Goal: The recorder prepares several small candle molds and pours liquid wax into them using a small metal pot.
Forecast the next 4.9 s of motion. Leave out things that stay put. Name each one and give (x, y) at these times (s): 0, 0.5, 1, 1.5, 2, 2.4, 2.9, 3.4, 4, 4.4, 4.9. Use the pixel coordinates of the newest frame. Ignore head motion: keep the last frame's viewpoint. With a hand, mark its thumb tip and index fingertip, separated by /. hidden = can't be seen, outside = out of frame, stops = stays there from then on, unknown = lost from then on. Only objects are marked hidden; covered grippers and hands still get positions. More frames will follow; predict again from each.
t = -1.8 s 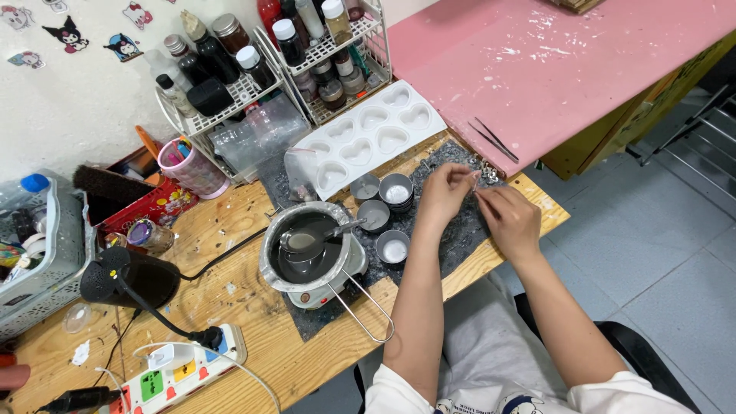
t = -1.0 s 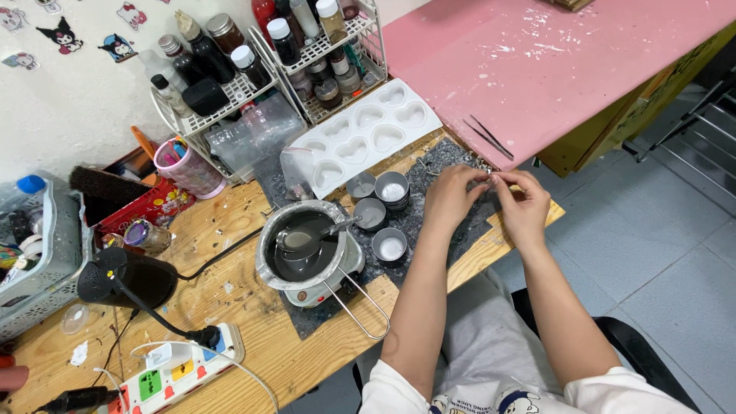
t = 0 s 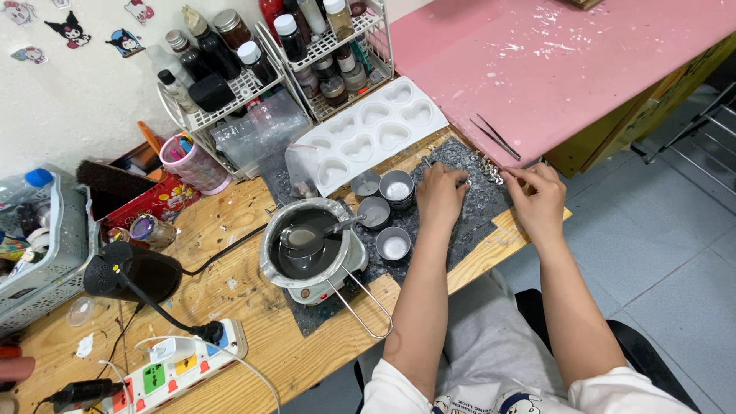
left hand: (467, 188)/(465, 179) (475, 170)/(473, 167) (466, 169)/(466, 157) (456, 175)/(459, 162) (454, 178)/(451, 156) (466, 173)/(443, 151) (438, 153)/(442, 140) (455, 163)/(457, 152) (470, 168)/(471, 158) (465, 165)/(464, 155) (463, 179)/(461, 169)
right hand: (505, 175)/(508, 168) (518, 168)/(520, 169) (520, 168)/(521, 171) (517, 171)/(520, 173) (517, 172)/(518, 174) (515, 173)/(517, 175) (477, 206)/(480, 190) (477, 194)/(483, 186) (476, 169)/(477, 160) (470, 157)/(474, 150) (466, 152)/(472, 145)

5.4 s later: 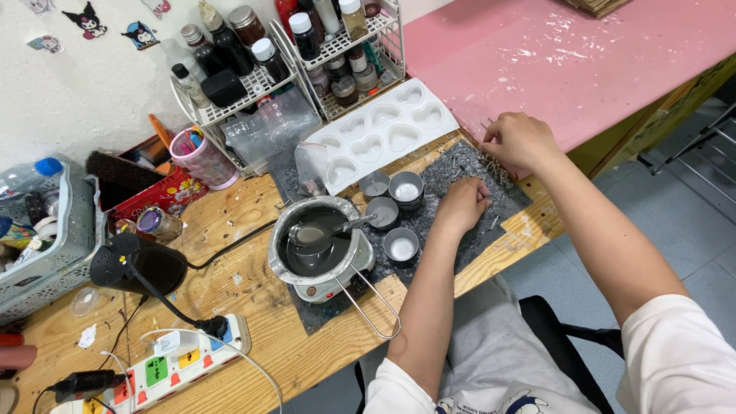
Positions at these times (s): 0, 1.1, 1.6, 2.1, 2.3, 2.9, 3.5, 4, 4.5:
left hand: (490, 204)/(483, 196) (492, 183)/(493, 180) (482, 186)/(480, 180) (476, 181)/(472, 172) (479, 175)/(477, 171) (499, 175)/(494, 166) (475, 178)/(465, 158) (467, 180)/(462, 167) (467, 167)/(465, 165)
right hand: (485, 150)/(491, 146) (528, 184)/(529, 176) (519, 191)/(522, 186) (527, 182)/(535, 173) (512, 179)/(517, 171) (506, 166)/(509, 155) (485, 158)/(486, 150) (485, 157)/(488, 146) (482, 155)/(484, 141)

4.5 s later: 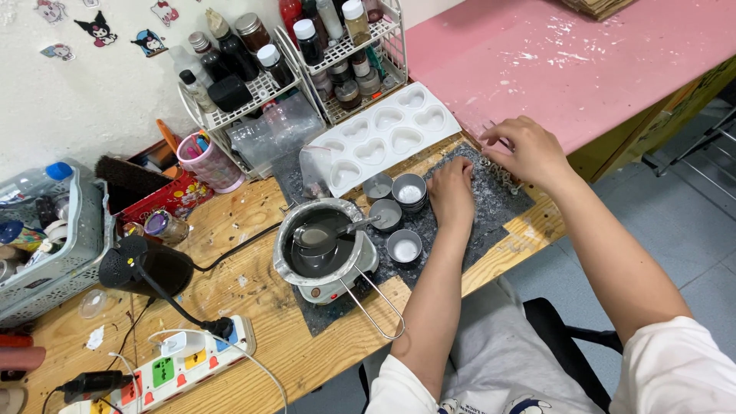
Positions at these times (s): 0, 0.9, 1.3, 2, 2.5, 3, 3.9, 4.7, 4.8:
left hand: (469, 168)/(466, 165) (484, 168)/(481, 156) (470, 172)/(468, 161) (467, 176)/(466, 164) (467, 177)/(469, 163) (472, 164)/(472, 147) (470, 152)/(474, 149) (476, 159)/(477, 149) (478, 160)/(478, 150)
right hand: (483, 155)/(485, 142) (497, 161)/(496, 153) (483, 147)/(483, 140) (480, 144)/(477, 137) (482, 145)/(479, 138) (480, 148)/(482, 140) (494, 152)/(488, 147) (490, 149)/(491, 144) (489, 150)/(491, 142)

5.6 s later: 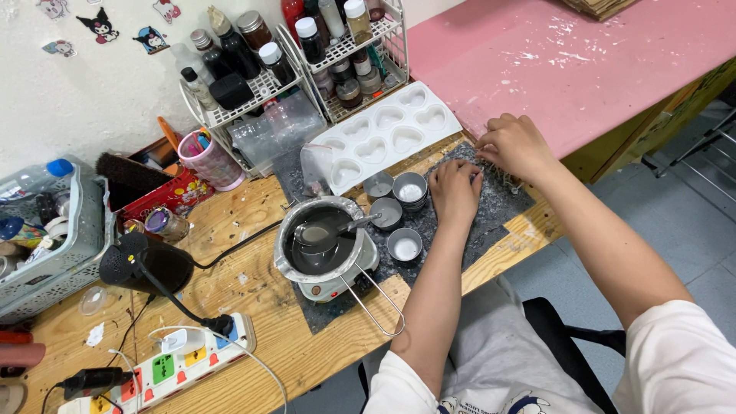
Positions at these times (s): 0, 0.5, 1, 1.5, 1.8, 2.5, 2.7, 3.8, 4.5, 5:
left hand: (480, 179)/(478, 173) (480, 172)/(475, 167) (476, 180)/(466, 161) (473, 187)/(456, 158) (454, 193)/(456, 183) (492, 199)/(496, 190) (488, 191)/(488, 177) (464, 175)/(452, 154) (463, 182)/(461, 175) (466, 171)/(463, 166)
right hand: (480, 157)/(482, 148) (485, 169)/(491, 160) (489, 165)/(488, 159) (472, 168)/(458, 154) (461, 163)/(458, 163) (526, 181)/(522, 167) (526, 200)/(523, 191) (478, 138)/(483, 132) (463, 149)/(470, 141) (476, 176)/(474, 165)

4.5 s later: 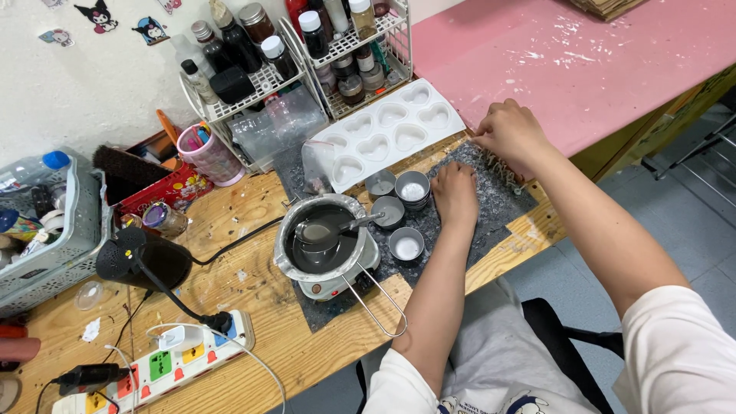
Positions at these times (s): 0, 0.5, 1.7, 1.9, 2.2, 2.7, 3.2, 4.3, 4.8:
left hand: (474, 177)/(473, 170) (479, 166)/(476, 161) (465, 174)/(461, 156) (467, 177)/(462, 156) (471, 178)/(462, 156) (488, 261)/(488, 254) (441, 277)/(449, 271) (434, 286)/(399, 261) (425, 282)/(413, 263)
right hand: (475, 144)/(482, 136) (489, 171)/(487, 161) (475, 146)/(479, 139) (473, 154)/(474, 147) (470, 152)/(474, 145) (505, 182)/(505, 174) (436, 235)/(436, 222) (418, 262)/(425, 247) (420, 259)/(424, 248)

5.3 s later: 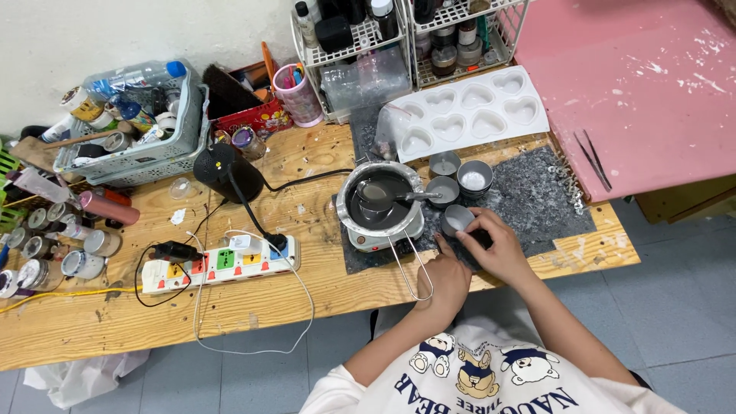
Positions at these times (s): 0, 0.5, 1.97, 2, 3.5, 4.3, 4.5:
small round metal candle cup: (457, 220) (457, 219) (480, 174) stops
metal spoon: (397, 197) (397, 197) (397, 197) (397, 197) (403, 200) (413, 176) (406, 183)
left hand: (461, 267)/(436, 236) (460, 264)/(452, 256) (428, 290)/(445, 260) (428, 300)/(446, 260) (384, 265)/(408, 266) stops
right hand: (460, 236)/(470, 231) (460, 232)/(466, 229) (456, 212)/(460, 182) (449, 219)/(451, 187) (429, 172)/(427, 175) (435, 181)/(432, 173) (424, 197)/(418, 185)

